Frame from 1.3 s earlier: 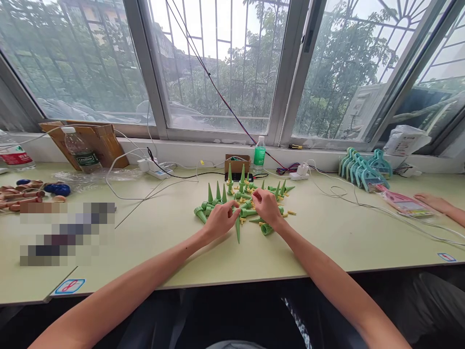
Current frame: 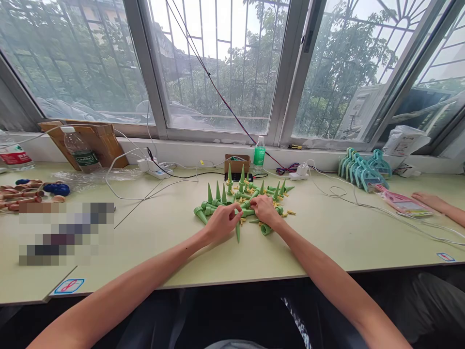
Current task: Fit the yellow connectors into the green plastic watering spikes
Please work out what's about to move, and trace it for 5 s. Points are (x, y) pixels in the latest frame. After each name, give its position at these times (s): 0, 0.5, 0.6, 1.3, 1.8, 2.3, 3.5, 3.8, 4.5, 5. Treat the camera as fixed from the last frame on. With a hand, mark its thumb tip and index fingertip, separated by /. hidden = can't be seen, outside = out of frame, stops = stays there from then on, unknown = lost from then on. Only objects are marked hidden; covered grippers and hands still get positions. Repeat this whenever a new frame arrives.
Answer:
left hand: (241, 213)/(242, 216) (242, 214)/(241, 218) (242, 214)/(241, 218) (243, 217)/(242, 221) (243, 218)/(242, 222) (244, 219)/(242, 223) (244, 222)/(243, 220) (243, 222)/(242, 220) stops
right hand: (253, 206)/(251, 208) (253, 206)/(251, 209) (253, 206)/(251, 209) (252, 205)/(251, 204) (253, 205)/(251, 207) (252, 205)/(252, 205) (252, 207)/(251, 207) (250, 206)/(251, 206) (247, 195)/(249, 199) (246, 197)/(246, 199)

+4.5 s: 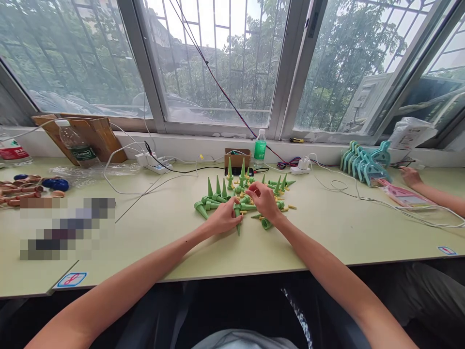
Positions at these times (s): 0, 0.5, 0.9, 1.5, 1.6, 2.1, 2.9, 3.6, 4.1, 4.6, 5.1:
right hand: (247, 190)/(249, 193) (246, 192)/(246, 193) (250, 190)/(250, 191) (252, 200)/(251, 200) (251, 201)/(250, 202) (248, 203)/(250, 205) (250, 201)/(252, 203) (245, 195)/(249, 194) (248, 201)/(246, 202) (247, 204)/(246, 205) (249, 201)/(250, 204)

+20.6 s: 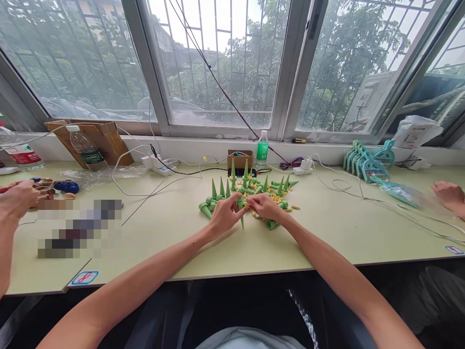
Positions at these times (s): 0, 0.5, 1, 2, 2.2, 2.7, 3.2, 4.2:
green plastic watering spike: (241, 214) (242, 214) (242, 211) (236, 197) (237, 196) (243, 198) (252, 193) (264, 181)
left hand: (246, 208)/(243, 199) (246, 208)/(244, 198) (246, 207)/(244, 196) (241, 198)/(236, 204) (241, 197)/(234, 204) (244, 200)/(239, 207) (244, 201)/(243, 204) (246, 211)/(248, 207)
right hand: (247, 199)/(257, 209) (246, 197)/(255, 210) (247, 195)/(257, 208) (246, 194)/(254, 202) (243, 203)/(246, 197) (242, 207)/(244, 204) (249, 197)/(258, 201) (259, 184)/(260, 185)

